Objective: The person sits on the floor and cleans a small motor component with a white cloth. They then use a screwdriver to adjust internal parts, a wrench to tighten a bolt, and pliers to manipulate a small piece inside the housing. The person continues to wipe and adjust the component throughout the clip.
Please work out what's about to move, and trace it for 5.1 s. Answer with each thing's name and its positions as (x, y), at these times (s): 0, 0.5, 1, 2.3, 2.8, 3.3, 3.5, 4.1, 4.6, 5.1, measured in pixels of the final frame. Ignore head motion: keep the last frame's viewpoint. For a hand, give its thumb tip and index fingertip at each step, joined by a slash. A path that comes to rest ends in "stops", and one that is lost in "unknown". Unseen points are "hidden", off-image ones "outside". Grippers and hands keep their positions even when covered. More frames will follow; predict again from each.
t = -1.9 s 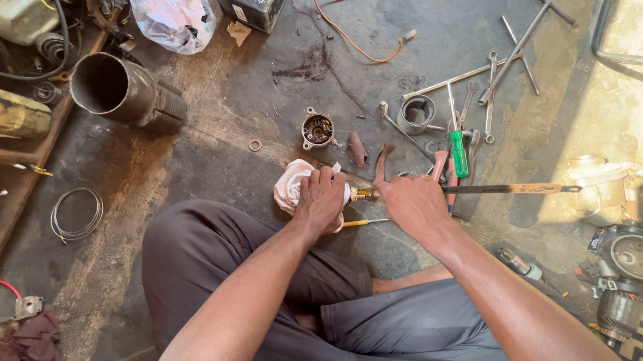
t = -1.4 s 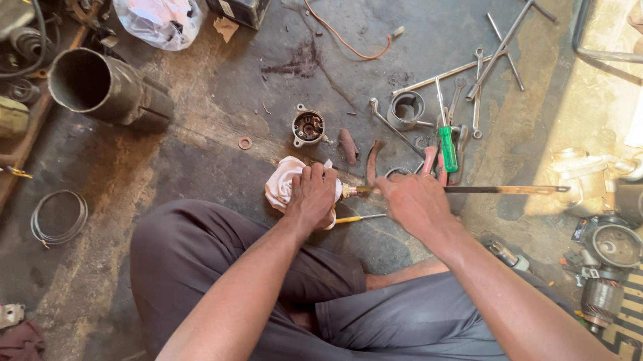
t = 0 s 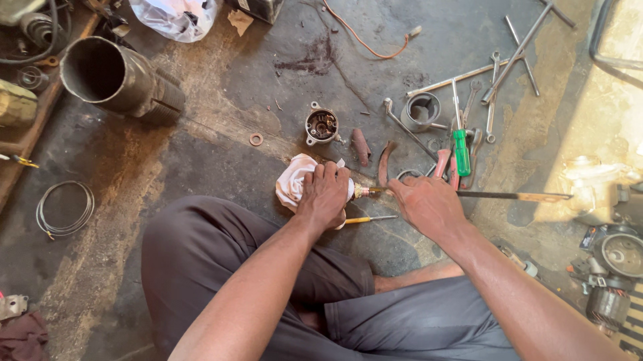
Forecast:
white cloth: (292, 182) (294, 180) (294, 180) (293, 175) (295, 180) (297, 178) (297, 177) (296, 172) (313, 158) (313, 153)
motor armature with copper windings: (355, 191) (355, 188) (356, 189) (354, 187) (356, 188) (359, 188) (359, 189) (356, 181) (377, 190) (381, 181)
hacksaw blade with yellow tip: (470, 194) (470, 200) (491, 202) (495, 213) (470, 196) (473, 196) (475, 199) (505, 212) (504, 197) (501, 199)
left hand: (335, 205)/(342, 177) (336, 201)/(342, 176) (336, 203)/(342, 174) (337, 204)/(347, 171) (340, 202)/(347, 172) (337, 199)/(348, 171) (337, 200)/(348, 172) (338, 190)/(347, 165) (365, 182)/(373, 170) (365, 174)/(373, 155)
right hand: (393, 195)/(398, 189) (392, 193)/(392, 185) (412, 189)/(413, 190) (419, 192)/(420, 192) (397, 187)/(399, 187) (393, 194)/(395, 190) (393, 195)/(397, 191) (417, 196)/(422, 195) (420, 176)/(421, 167) (413, 190)/(414, 185)

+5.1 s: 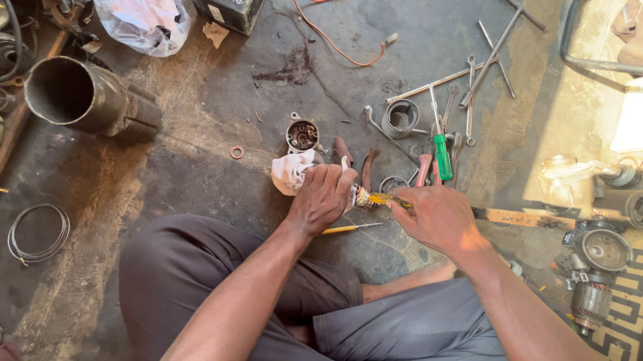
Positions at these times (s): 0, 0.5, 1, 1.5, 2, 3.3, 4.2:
white cloth: (291, 171) (354, 220) (364, 292) (365, 290) (344, 264) (366, 242) (386, 298)
motor armature with copper windings: (361, 197) (357, 186) (372, 233) (380, 238) (331, 212) (379, 240) (383, 265)
hacksaw blade with yellow tip: (476, 213) (462, 207) (418, 191) stops
left hand: (345, 190)/(351, 171) (358, 209)/(335, 160) (369, 268)/(369, 207) (376, 268)/(378, 208) (331, 245)/(340, 179) (365, 262)/(358, 197) (369, 302)/(401, 200)
right hand: (393, 205)/(393, 199) (434, 185)/(425, 162) (434, 190)/(432, 162) (406, 232)/(397, 223) (421, 215)/(415, 199) (410, 236)/(407, 228) (473, 209)/(461, 199)

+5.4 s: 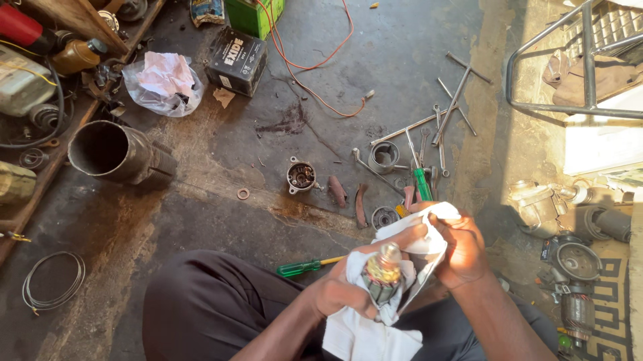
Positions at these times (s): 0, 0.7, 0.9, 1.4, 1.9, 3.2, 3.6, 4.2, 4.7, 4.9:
white cloth: (387, 306) (396, 308) (395, 314) (396, 295) (386, 323) (358, 310) (342, 312) (375, 307) (382, 324) (377, 338)
motor armature with copper windings: (384, 273) (417, 292) (406, 295) (377, 275) (396, 284) (336, 259) (327, 266) (373, 261) (380, 279) (390, 297)
left hand: (361, 312)/(417, 236) (395, 320)/(438, 242) (395, 326)/(431, 258) (364, 321)/(414, 235) (376, 319)/(415, 241) (293, 241)/(340, 229) (281, 246)/(338, 236) (353, 270)/(352, 229) (356, 261)/(367, 287) (370, 276)/(372, 287)
right hand: (432, 216)/(417, 210) (434, 220)/(419, 229) (434, 217)/(422, 222) (438, 224)/(421, 215) (431, 215)/(425, 212) (411, 257)/(403, 241) (355, 318)/(360, 300) (376, 311)/(401, 265) (415, 309)/(436, 271) (428, 312)/(427, 265)

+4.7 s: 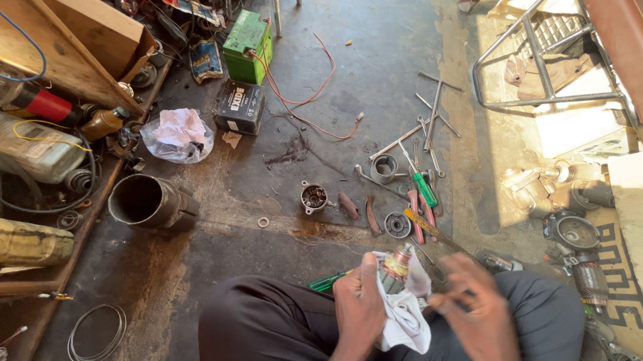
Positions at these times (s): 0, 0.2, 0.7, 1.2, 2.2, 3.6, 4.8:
white cloth: (405, 311) (402, 320) (389, 308) (384, 296) (351, 267) (399, 243) (379, 227)
motor armature with copper windings: (395, 271) (407, 282) (422, 276) (455, 214) hidden (444, 208) (444, 208)
left hand: (371, 257)/(385, 281) (386, 266)/(390, 278) (367, 253)/(375, 266) (360, 249)/(369, 277) (313, 241)/(338, 232) (309, 236)/(314, 225) (328, 216)/(352, 206)
right hand: (431, 297)/(444, 259) (442, 292)/(433, 251) (452, 280)/(440, 256) (465, 198)/(470, 198) (432, 205)/(420, 196) (429, 222)/(416, 205) (379, 240)/(379, 230)

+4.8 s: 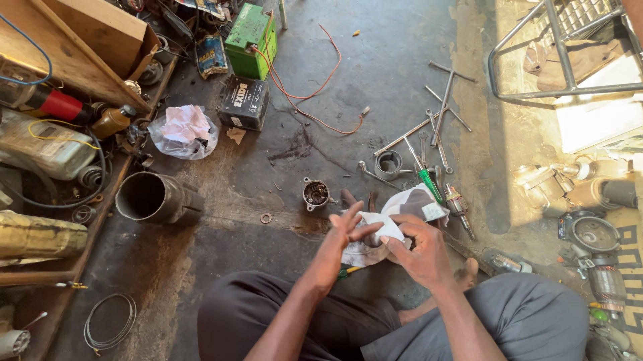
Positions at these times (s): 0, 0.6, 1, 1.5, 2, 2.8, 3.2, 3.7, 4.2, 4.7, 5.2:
white cloth: (387, 226) (387, 233) (388, 237) (393, 226) (390, 227) (380, 235) (376, 236) (377, 243) (411, 231) (413, 223) (412, 223)
round metal motor brush housing: (316, 193) (316, 193) (316, 193) (316, 193) (316, 193) (316, 193) (316, 193) (338, 186) (378, 218) (379, 225) (381, 231)
left hand: (331, 215)/(359, 202) (339, 214)/(361, 205) (321, 210)/(386, 213) (362, 231)/(386, 213) (418, 309)/(398, 228) (318, 199)/(359, 200) (317, 220)/(287, 178) (342, 203)/(330, 159) (375, 237)/(374, 180) (382, 240)/(373, 180) (373, 242)/(384, 186)
right hand: (387, 239)/(387, 228) (398, 230)/(393, 225) (413, 224)/(405, 214) (415, 219)/(403, 217) (402, 236)/(399, 221) (414, 220)/(404, 215) (421, 216)/(414, 209) (412, 212)/(400, 218) (449, 205)/(423, 193) (384, 252)/(393, 208) (393, 243)/(390, 208)

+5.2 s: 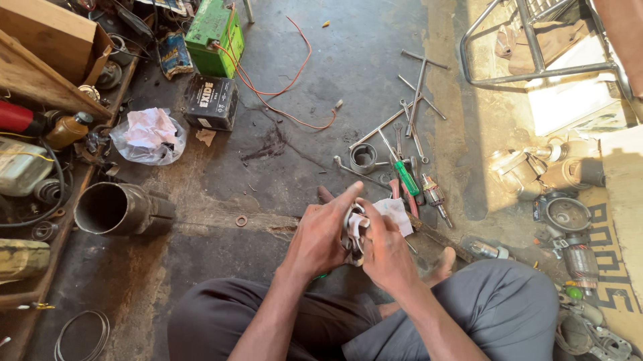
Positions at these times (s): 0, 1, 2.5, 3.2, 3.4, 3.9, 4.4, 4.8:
white cloth: (390, 217) (431, 212) stops
round metal motor brush housing: (354, 229) (326, 221) (392, 259) (394, 257) (395, 254) (378, 248) (374, 251) (372, 249)
green-handled screwdriver with yellow shaft: (321, 276) (358, 264) (473, 306) (471, 301) (470, 296) (437, 267) (426, 255) (426, 253)
left hand: (348, 239)/(354, 182) (294, 187)/(337, 190) (376, 237)/(400, 228) (382, 236)/(402, 231) (383, 235)/(403, 229) (366, 233)/(383, 228) (363, 238)/(377, 233) (359, 237)/(375, 232)
right hand: (369, 238)/(365, 203) (316, 279)/(310, 274) (510, 340)/(497, 310) (508, 326)/(491, 304) (502, 317)/(490, 304) (453, 268)/(447, 284) (440, 257)/(441, 273) (436, 258)/(437, 273)

